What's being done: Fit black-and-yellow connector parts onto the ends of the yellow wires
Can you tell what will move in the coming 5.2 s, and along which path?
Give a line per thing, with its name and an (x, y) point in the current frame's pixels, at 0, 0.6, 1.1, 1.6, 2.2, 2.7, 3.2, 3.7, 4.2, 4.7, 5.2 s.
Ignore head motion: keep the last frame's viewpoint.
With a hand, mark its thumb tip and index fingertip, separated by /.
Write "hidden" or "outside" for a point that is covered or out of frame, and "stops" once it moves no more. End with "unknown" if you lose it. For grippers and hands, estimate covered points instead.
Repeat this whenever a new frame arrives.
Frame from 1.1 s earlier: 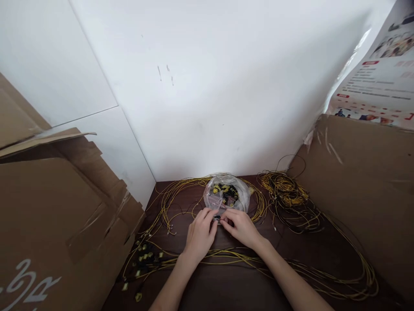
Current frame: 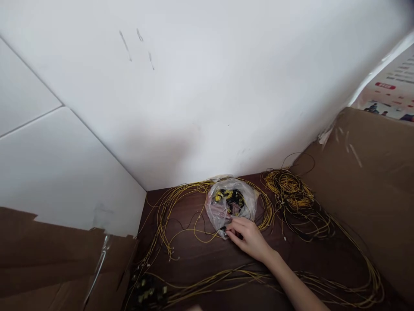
small black connector: (224, 229) (225, 230) (233, 237) stops
thin yellow wire: (204, 237) (206, 239) (211, 243) stops
right hand: (229, 231)/(227, 234) (230, 233)/(229, 235) outside outside outside outside outside outside outside outside outside

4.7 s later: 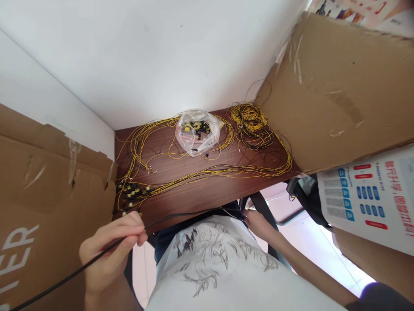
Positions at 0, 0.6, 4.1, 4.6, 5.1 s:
thin yellow wire: (176, 156) (176, 156) (176, 156) (177, 150) (194, 144)
left hand: (136, 241)/(144, 232) (122, 275)/(139, 263) (146, 224)/(149, 224) (179, 145)/(183, 145) (194, 152)/(197, 149)
right hand: (249, 219)/(243, 217) (239, 207)/(235, 207) (229, 201)/(220, 200) (216, 173)/(209, 177) (195, 140)/(191, 143)

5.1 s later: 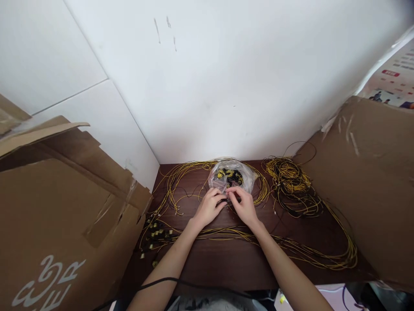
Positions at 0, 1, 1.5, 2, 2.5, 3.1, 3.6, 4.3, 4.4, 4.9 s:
left hand: (227, 202)/(230, 199) (222, 197)/(222, 194) (223, 198)/(223, 197) (221, 196)/(220, 197) (224, 198)/(222, 196) (221, 195)/(219, 196) (223, 198)/(224, 195) (222, 196)/(222, 194) (223, 196)/(223, 195) (225, 199)/(224, 197)
right hand: (231, 192)/(226, 192) (228, 198)/(225, 196) stops

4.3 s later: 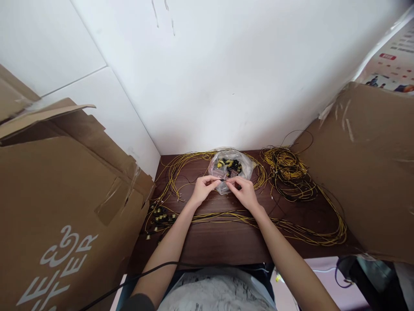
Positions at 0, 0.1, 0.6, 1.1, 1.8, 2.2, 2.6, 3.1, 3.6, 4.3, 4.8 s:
small black connector: (223, 180) (222, 180) (223, 183) (219, 177) (216, 174) (216, 174) (216, 175) (219, 176) (220, 177) (222, 181) (223, 182)

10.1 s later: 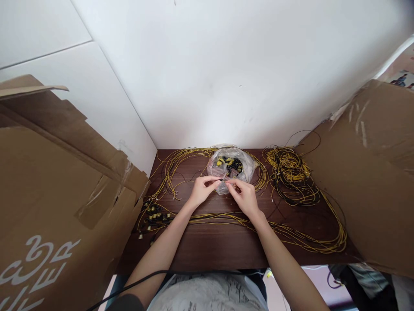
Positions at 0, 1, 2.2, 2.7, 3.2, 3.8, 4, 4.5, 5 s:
thin yellow wire: (227, 181) (227, 182) (243, 180) (240, 180) (236, 180) (226, 181) stops
right hand: (229, 185)/(225, 185) (229, 184)/(227, 187) (250, 184)/(256, 187) (253, 173)/(240, 183) (247, 175)/(236, 184) (228, 186)/(224, 183) (230, 185)/(225, 183) (229, 184)/(226, 184) (228, 187)/(226, 189)

